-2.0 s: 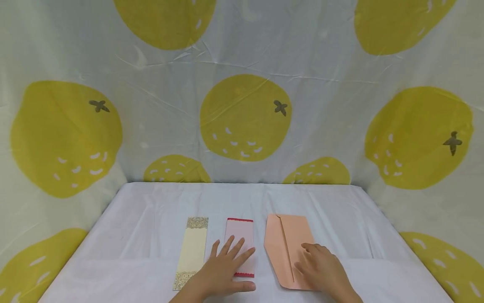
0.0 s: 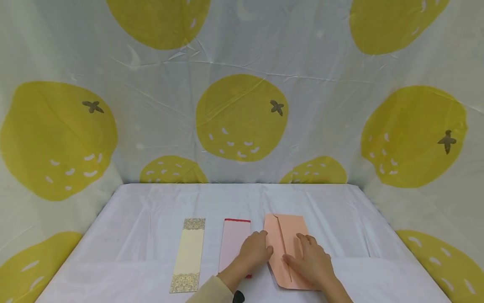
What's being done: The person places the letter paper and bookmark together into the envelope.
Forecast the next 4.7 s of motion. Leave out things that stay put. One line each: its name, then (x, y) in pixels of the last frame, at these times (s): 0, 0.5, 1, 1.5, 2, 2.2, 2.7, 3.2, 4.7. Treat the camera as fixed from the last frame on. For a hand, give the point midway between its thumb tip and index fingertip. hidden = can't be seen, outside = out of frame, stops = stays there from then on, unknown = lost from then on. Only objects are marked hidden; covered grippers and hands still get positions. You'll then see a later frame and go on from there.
left hand: (274, 242) (276, 240) (276, 239) (276, 239) (275, 239) (274, 239) (273, 238) (271, 238) (228, 231)
right hand: (297, 247) (300, 244) (302, 242) (303, 238) (300, 238) (300, 237) (299, 240) (295, 239) (293, 238)

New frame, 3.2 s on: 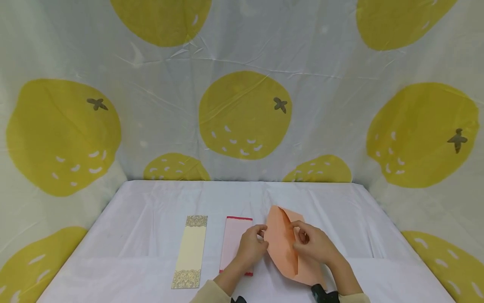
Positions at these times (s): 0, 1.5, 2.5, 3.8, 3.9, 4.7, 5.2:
pink letter paper with red edges: (236, 243) (236, 243) (237, 247) (238, 247) (238, 246) (252, 237) (269, 237)
left hand: (272, 237) (229, 229) (230, 243) (229, 242) (230, 241) (243, 234) (260, 234)

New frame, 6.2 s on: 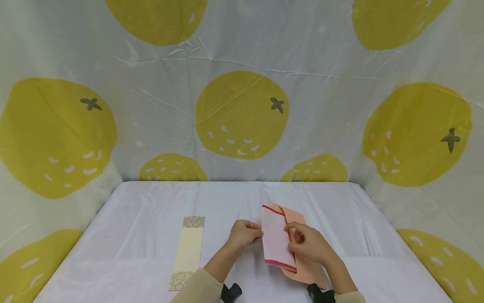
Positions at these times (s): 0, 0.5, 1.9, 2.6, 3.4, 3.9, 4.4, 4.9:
pink letter paper with red edges: (278, 238) (280, 237) (287, 242) (289, 245) (291, 254) (289, 250) stops
left hand: (268, 233) (272, 231) (287, 241) (291, 242) (285, 237) (271, 234) (247, 236) (216, 236)

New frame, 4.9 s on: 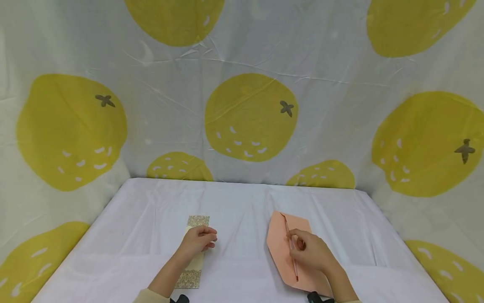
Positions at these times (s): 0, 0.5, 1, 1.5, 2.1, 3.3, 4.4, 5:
cream bookmark with patterned ends: (194, 255) (194, 255) (194, 255) (192, 249) (193, 249) (225, 246) (270, 246) (276, 245)
left hand: (220, 236) (201, 238) (186, 242) (187, 245) (189, 245) (221, 240) (265, 238) (271, 239)

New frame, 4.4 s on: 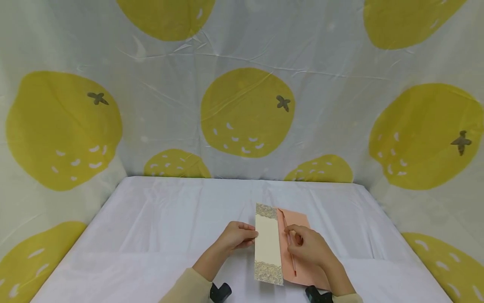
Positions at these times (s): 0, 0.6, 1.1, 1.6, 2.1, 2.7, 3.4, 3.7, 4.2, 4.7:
cream bookmark with patterned ends: (268, 242) (273, 242) (276, 241) (279, 242) (282, 243) (284, 244) (287, 244) (287, 244) (288, 244) hidden
left hand: (263, 235) (269, 235) (269, 235) (274, 237) (280, 238) (283, 240) (290, 241) stops

